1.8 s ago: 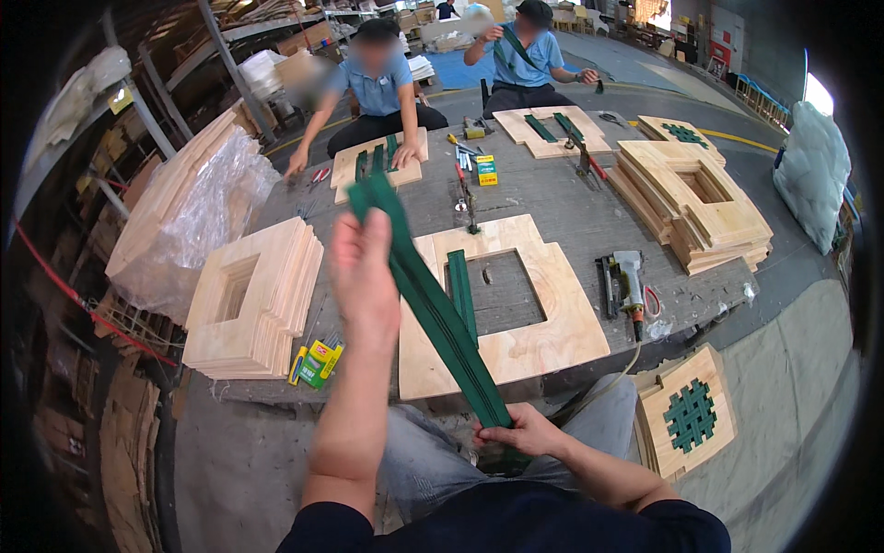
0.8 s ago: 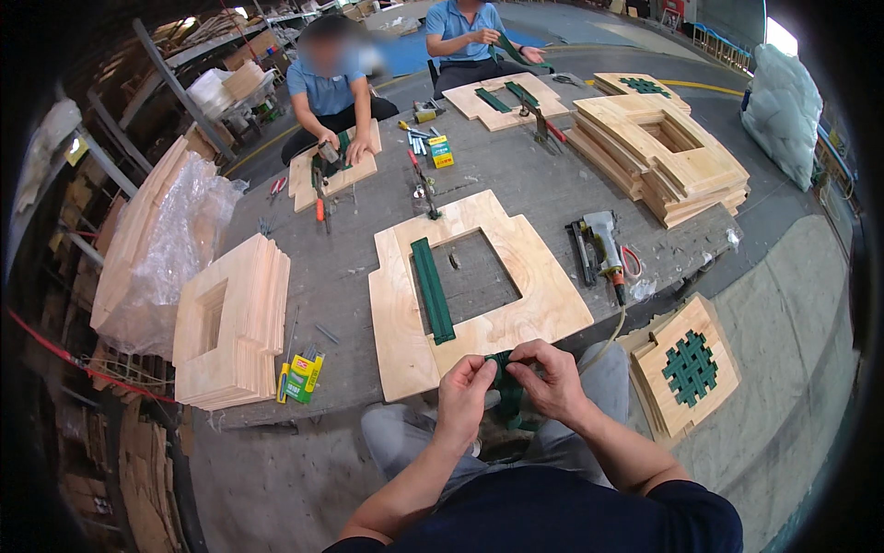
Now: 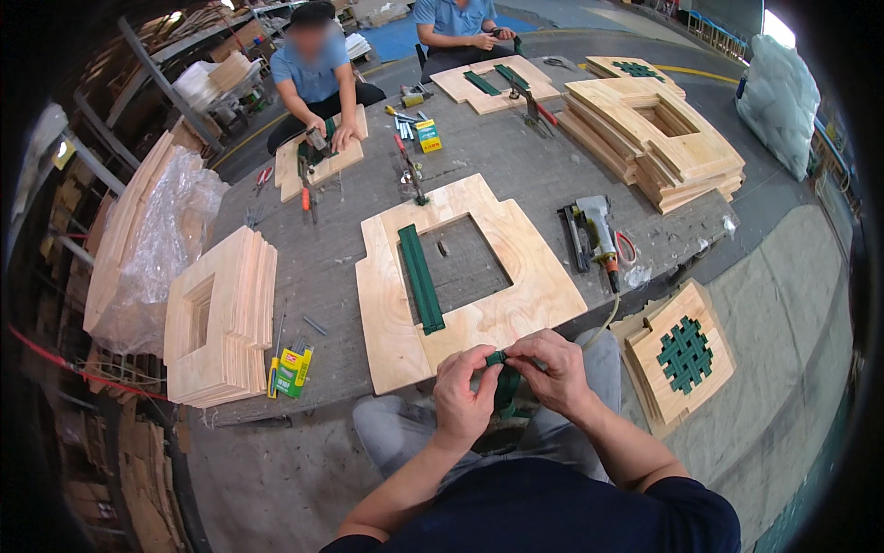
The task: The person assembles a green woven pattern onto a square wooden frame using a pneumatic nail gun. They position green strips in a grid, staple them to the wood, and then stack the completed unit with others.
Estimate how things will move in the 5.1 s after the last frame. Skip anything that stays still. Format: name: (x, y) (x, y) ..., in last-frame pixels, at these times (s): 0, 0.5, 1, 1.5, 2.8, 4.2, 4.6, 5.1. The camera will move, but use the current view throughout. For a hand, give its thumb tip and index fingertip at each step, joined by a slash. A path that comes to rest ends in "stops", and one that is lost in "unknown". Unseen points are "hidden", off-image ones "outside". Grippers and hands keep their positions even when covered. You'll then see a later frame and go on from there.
long green webbing strap: (506, 383) (507, 384) (509, 382) (494, 306) (490, 291) stops
pneumatic staple gun: (593, 232) (593, 232) (593, 232) (593, 232) (593, 232) (596, 232) (594, 233) (537, 201)
left hand: (496, 366)/(489, 353) (496, 366)/(492, 359) (502, 358)/(496, 355) (469, 268)/(459, 254) (465, 239)/(453, 218) stops
right hand: (512, 363)/(513, 352) (517, 360)/(517, 346) (517, 356)/(517, 343) (481, 243)/(480, 241) (458, 213)/(461, 211) (596, 234)/(611, 237) (596, 233)/(608, 231) (520, 179)/(534, 189)

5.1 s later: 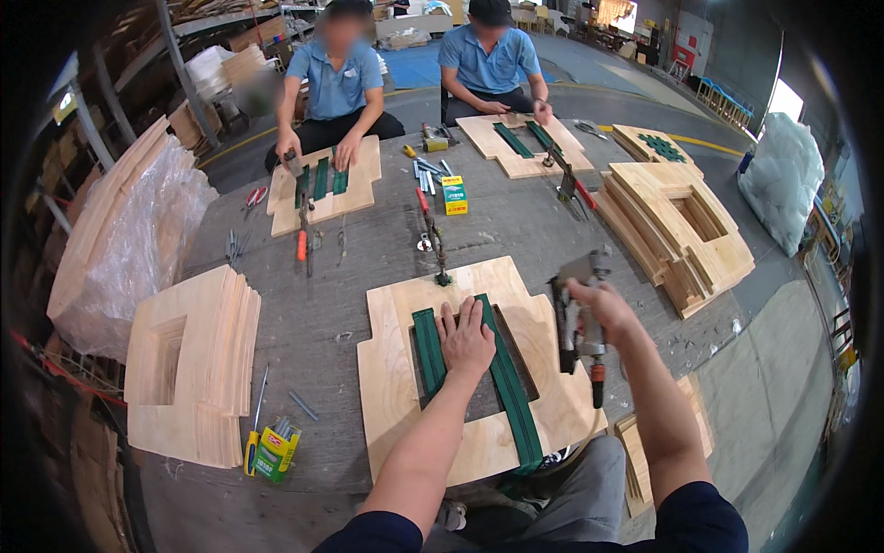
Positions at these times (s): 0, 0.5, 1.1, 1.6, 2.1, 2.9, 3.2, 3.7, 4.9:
pneumatic staple gun: (583, 311) (507, 302) (503, 306) (495, 306) (500, 307) (594, 322) stops
left hand: (483, 326)/(475, 298) (487, 326)/(479, 298) (486, 326)/(476, 300) (480, 328)/(462, 305) (482, 325)/(463, 303) (483, 316)/(473, 315) (469, 337)/(464, 335) (504, 387)/(493, 397) (516, 452)/(536, 416)
right hand: (568, 282)/(575, 291) (485, 290)/(494, 295) (481, 296)/(490, 299) (473, 299)/(483, 302) (476, 300)/(486, 303) (587, 297)/(585, 309) (612, 334)/(615, 326) (598, 418)/(590, 411) (524, 440)/(513, 456)

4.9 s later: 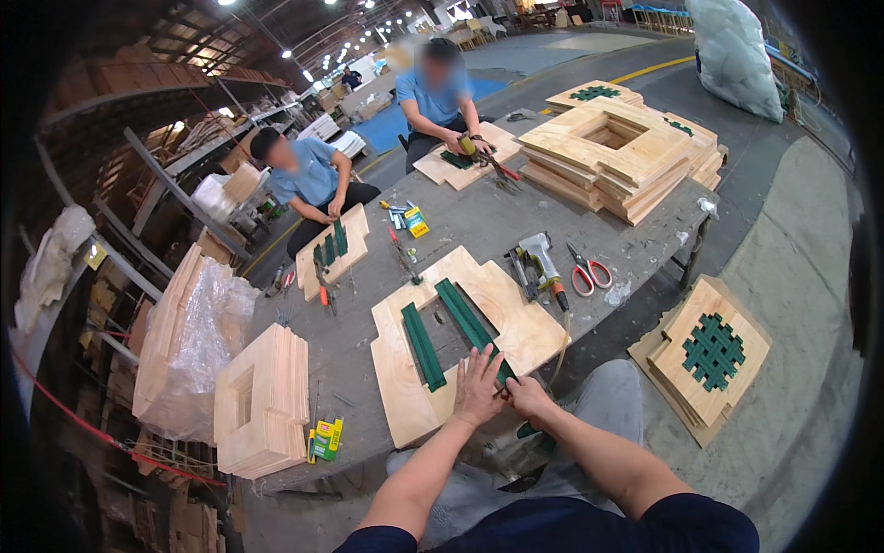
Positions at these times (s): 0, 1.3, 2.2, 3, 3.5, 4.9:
long green webbing strap: (478, 335) (486, 353) (488, 349) (497, 349) (494, 346) (489, 344)
left hand: (500, 392)/(498, 353) (500, 393)/(503, 365) (507, 395)/(510, 366) (524, 401)/(534, 399) (508, 387)/(527, 386) (525, 388)/(538, 398)
right hand: (502, 379)/(499, 395) (525, 413)/(524, 429) (536, 420)/(542, 431) (533, 420)/(543, 430) (535, 421)/(545, 428) (533, 425)/(532, 410)

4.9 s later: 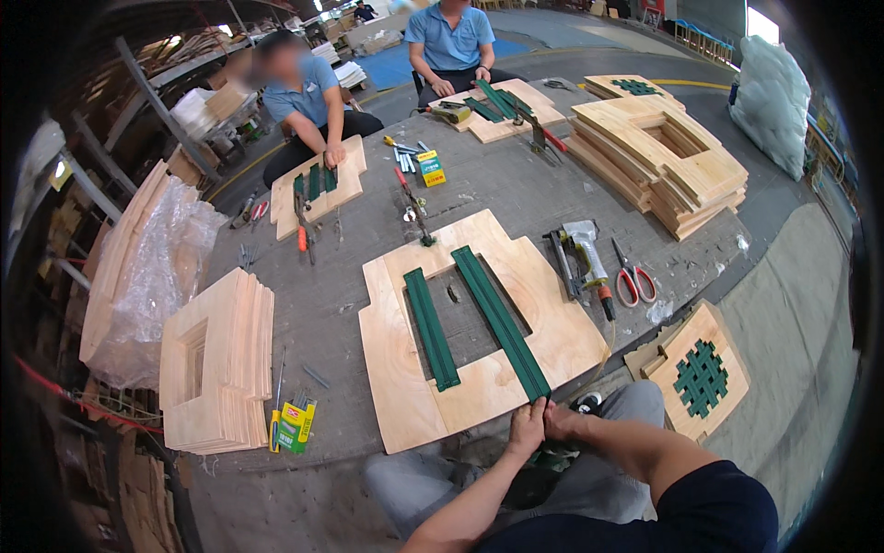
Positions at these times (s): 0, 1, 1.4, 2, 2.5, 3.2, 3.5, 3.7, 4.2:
long green webbing strap: (504, 329) (513, 325) (515, 326) (523, 322) (520, 320) (516, 329) (513, 337) (512, 350) (509, 333)
pneumatic staple gun: (581, 259) (585, 259) (600, 306) (555, 370) (551, 375) (581, 365) (584, 366) (580, 366) (562, 362)
left hand: (546, 393)/(555, 404) (553, 397)/(554, 408) (556, 393)/(554, 405) (564, 397)/(564, 393) (561, 394)/(558, 399) (554, 394)/(559, 402) (547, 410)/(537, 421) (506, 355)/(513, 367) (504, 309)/(516, 315)
right hand: (534, 426)/(533, 408) (580, 251)/(588, 250) (584, 291)/(593, 284) (541, 365)/(548, 361) (534, 373)/(543, 368) (561, 356)/(572, 355) (565, 355)/(575, 355) (559, 357)/(567, 356) (544, 359)/(553, 356)

